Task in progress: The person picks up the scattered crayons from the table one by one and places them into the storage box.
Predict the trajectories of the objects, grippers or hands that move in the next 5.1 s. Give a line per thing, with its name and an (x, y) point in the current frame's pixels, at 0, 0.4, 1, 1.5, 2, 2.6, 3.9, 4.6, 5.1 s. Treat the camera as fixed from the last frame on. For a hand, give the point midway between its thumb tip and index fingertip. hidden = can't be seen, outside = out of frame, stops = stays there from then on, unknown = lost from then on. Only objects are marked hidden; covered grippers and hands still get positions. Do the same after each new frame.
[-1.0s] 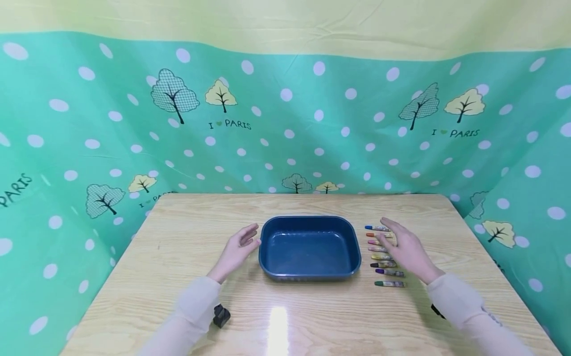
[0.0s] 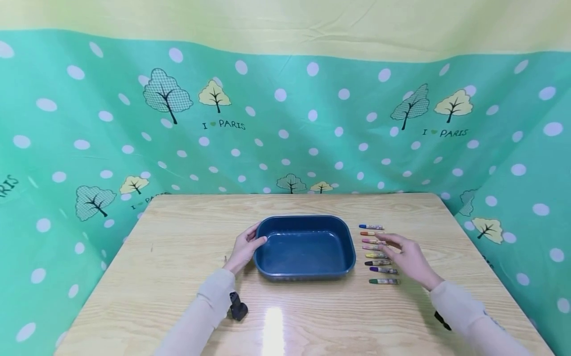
blue crayon: (371, 226) (371, 226) (371, 226) (370, 225) (369, 225) (366, 219) (312, 235) (304, 242) (301, 244)
right hand: (376, 242) (374, 222) (374, 224) (369, 226) (369, 227) (366, 221) (310, 236) (300, 244) (298, 242)

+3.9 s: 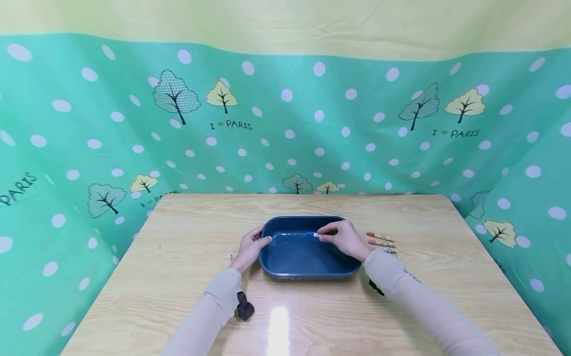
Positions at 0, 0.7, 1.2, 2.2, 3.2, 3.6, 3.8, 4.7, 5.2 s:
blue crayon: (318, 235) (309, 242) stops
orange crayon: (380, 236) (380, 236) (380, 236) (380, 236) (380, 236) (380, 236) (380, 236) (375, 232) (369, 217)
right hand: (315, 237) (306, 244) (304, 242) (306, 230) (370, 223) (379, 228) (378, 234) (375, 233) (369, 218)

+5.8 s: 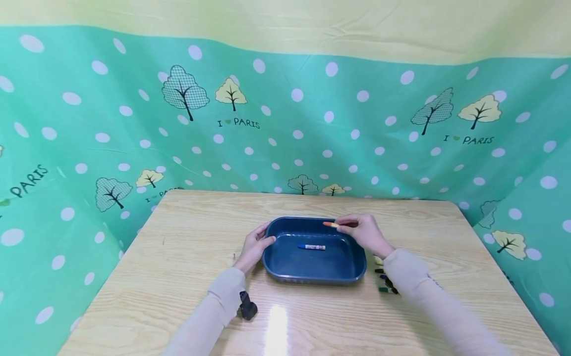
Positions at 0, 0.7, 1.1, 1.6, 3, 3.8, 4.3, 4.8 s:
orange crayon: (335, 225) (318, 232) (317, 237) stops
right hand: (334, 226) (314, 233) (313, 239) (312, 240) (312, 236) (350, 220) (375, 226) (386, 239)

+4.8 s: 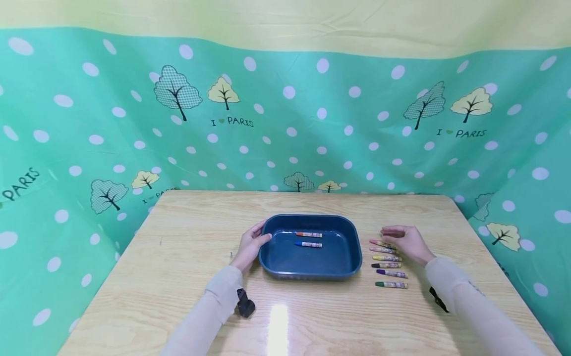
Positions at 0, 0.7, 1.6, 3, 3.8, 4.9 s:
pink crayon: (382, 243) (381, 242) (379, 234) (319, 226) (311, 229) (311, 240)
right hand: (381, 235) (381, 243) (379, 235) (318, 226) (308, 231) (308, 232)

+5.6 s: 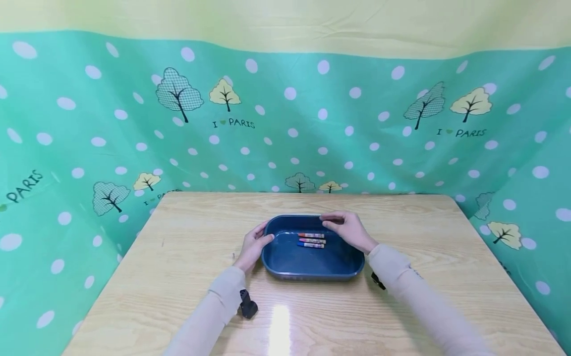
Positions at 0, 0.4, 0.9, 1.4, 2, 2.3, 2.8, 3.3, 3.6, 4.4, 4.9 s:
pale peach crayon: (385, 250) (385, 250) (385, 250) (385, 250) (384, 250) (383, 250) (382, 241) (363, 227) (345, 226) (318, 230) (315, 231)
right hand: (319, 222) (338, 225) (368, 233) (383, 243) (381, 251) (381, 250) (380, 242) (361, 227) (341, 225) (315, 230) (311, 232)

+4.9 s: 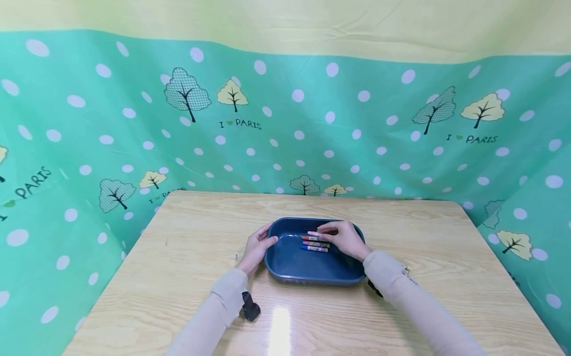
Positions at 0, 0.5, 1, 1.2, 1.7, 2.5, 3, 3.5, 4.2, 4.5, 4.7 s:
right hand: (315, 235) (315, 235) (315, 234) (315, 234) (317, 231) (354, 233) (381, 239) (392, 250) (396, 261) stops

